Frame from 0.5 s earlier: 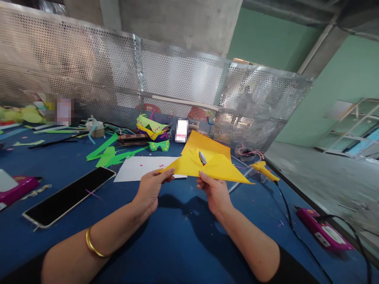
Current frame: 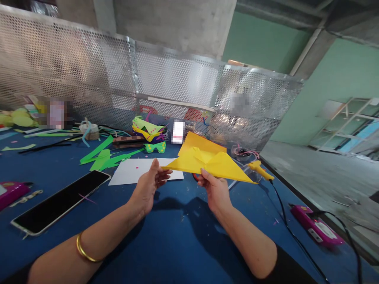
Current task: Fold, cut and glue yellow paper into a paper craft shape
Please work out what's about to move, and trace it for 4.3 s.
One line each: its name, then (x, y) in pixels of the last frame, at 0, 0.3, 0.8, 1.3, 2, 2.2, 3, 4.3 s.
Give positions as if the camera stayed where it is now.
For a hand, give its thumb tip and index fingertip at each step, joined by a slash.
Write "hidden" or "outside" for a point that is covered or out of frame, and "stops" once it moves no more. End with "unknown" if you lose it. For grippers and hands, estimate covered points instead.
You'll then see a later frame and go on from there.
folded yellow paper with two peaks: (207, 165) (188, 177) (177, 175) (169, 169) (154, 169) (167, 174) (167, 177) (171, 178)
left hand: (165, 163)/(170, 171) (183, 179)/(177, 179) (180, 178)/(173, 175) (173, 173)/(169, 175) (168, 170)/(163, 169) (178, 177)/(172, 176) (181, 182)/(177, 179) (184, 183)/(178, 185)
right hand: (200, 170)/(201, 171) (187, 179)/(187, 182) (191, 175)/(192, 178) (200, 168)/(201, 173) (201, 167)/(197, 171) (183, 182)/(184, 181) stops

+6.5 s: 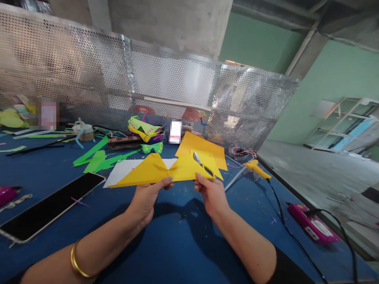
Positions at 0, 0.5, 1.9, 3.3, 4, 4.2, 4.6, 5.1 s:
folded yellow paper with two peaks: (168, 173) (162, 168) (199, 165) (174, 216) stops
left hand: (174, 178)/(169, 180) (168, 174)/(163, 175) (163, 171)/(164, 168) (169, 227)/(170, 233) (170, 220)/(171, 230) (170, 219)/(169, 228) (167, 218)/(163, 227) (168, 219)/(165, 223)
right hand: (196, 173)/(197, 177) (205, 166)/(206, 171) (206, 171)/(208, 172) (185, 228)/(183, 231) (183, 219)/(182, 227) (184, 220)/(182, 227) (188, 223)/(185, 227) (189, 221)/(186, 223)

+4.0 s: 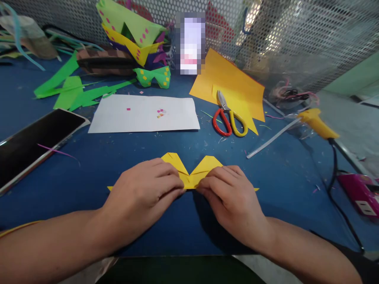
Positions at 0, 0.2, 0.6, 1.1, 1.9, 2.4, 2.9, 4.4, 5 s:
left hand: (184, 185)/(184, 193) (182, 182)/(181, 191) (178, 178)/(174, 188) (180, 178)/(175, 182) (186, 199)/(181, 198) (194, 207)/(197, 195) (191, 207)/(195, 197) (204, 216)/(216, 192) (210, 212)/(222, 186)
right hand: (202, 183)/(199, 190) (202, 183)/(198, 190) (205, 183)/(202, 189) (205, 180)/(203, 184) (212, 178)/(208, 179) (216, 179)/(213, 177) (217, 180)/(214, 171) (233, 181)/(232, 178) (236, 180)/(240, 180)

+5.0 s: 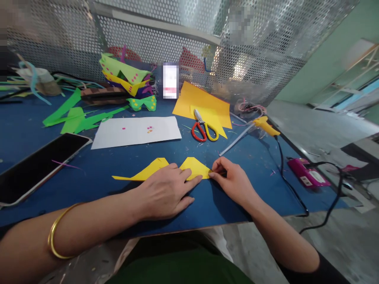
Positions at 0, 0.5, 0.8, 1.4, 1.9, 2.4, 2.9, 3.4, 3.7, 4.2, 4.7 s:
left hand: (193, 198)/(201, 178) (193, 198)/(202, 179) (193, 197)/(201, 178) (194, 200)/(201, 179) (166, 182)/(164, 186) (159, 180)/(157, 187) (155, 178)/(152, 186) (151, 178)/(146, 186) (148, 180)/(143, 187) (144, 180)/(137, 187) (141, 180)/(132, 188)
right hand: (211, 172)/(213, 172) (217, 173)/(215, 170) (212, 193)/(204, 176) (203, 198)/(204, 177) (192, 199)/(194, 178) (184, 196)/(181, 178) (168, 201)/(165, 182) (166, 203)/(163, 182) (165, 204)/(159, 182) (166, 204)/(160, 183) (153, 210)/(154, 183)

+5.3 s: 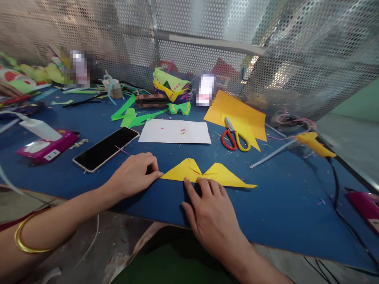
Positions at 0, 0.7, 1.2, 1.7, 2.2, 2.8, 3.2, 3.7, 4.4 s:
folded yellow paper with two peaks: (202, 175) (202, 176) (202, 175) (203, 161) (217, 136) (218, 127) (208, 131) (199, 125) (184, 117)
left hand: (160, 172)/(153, 175) (182, 197)/(184, 183) (162, 182)/(170, 177) (172, 159)/(174, 165) (214, 135)/(210, 145) (203, 128)/(202, 139) (208, 136)/(204, 142) (200, 128)/(197, 137) (192, 120)/(187, 126)
right hand: (184, 201)/(184, 179) (190, 199)/(187, 179) (197, 192)/(190, 184) (198, 166)/(196, 169) (214, 143)/(210, 143) (220, 131)/(219, 135) (215, 134)/(214, 137) (235, 124)/(237, 132) (248, 119)/(245, 133)

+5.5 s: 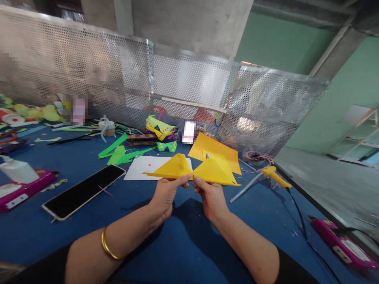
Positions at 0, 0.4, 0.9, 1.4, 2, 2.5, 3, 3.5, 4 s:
folded yellow paper with two peaks: (192, 172) (199, 170) (209, 165) (194, 174) (188, 168) (177, 168) (178, 170) (193, 167) (200, 163)
left hand: (191, 175)/(186, 182) (185, 168)/(181, 176) (176, 159)/(175, 165) (193, 176)/(187, 183) (187, 170)/(181, 181) (188, 172)/(185, 181) (188, 172)/(184, 181) (182, 166)/(178, 174) (169, 158)/(169, 162)
right hand: (195, 176)/(198, 178) (201, 172)/(204, 173) (211, 168)/(214, 170) (193, 179)/(195, 181) (210, 167)/(213, 172) (207, 170)/(210, 175) (200, 172)/(197, 176) (205, 171)/(206, 174) (212, 167)/(213, 171)

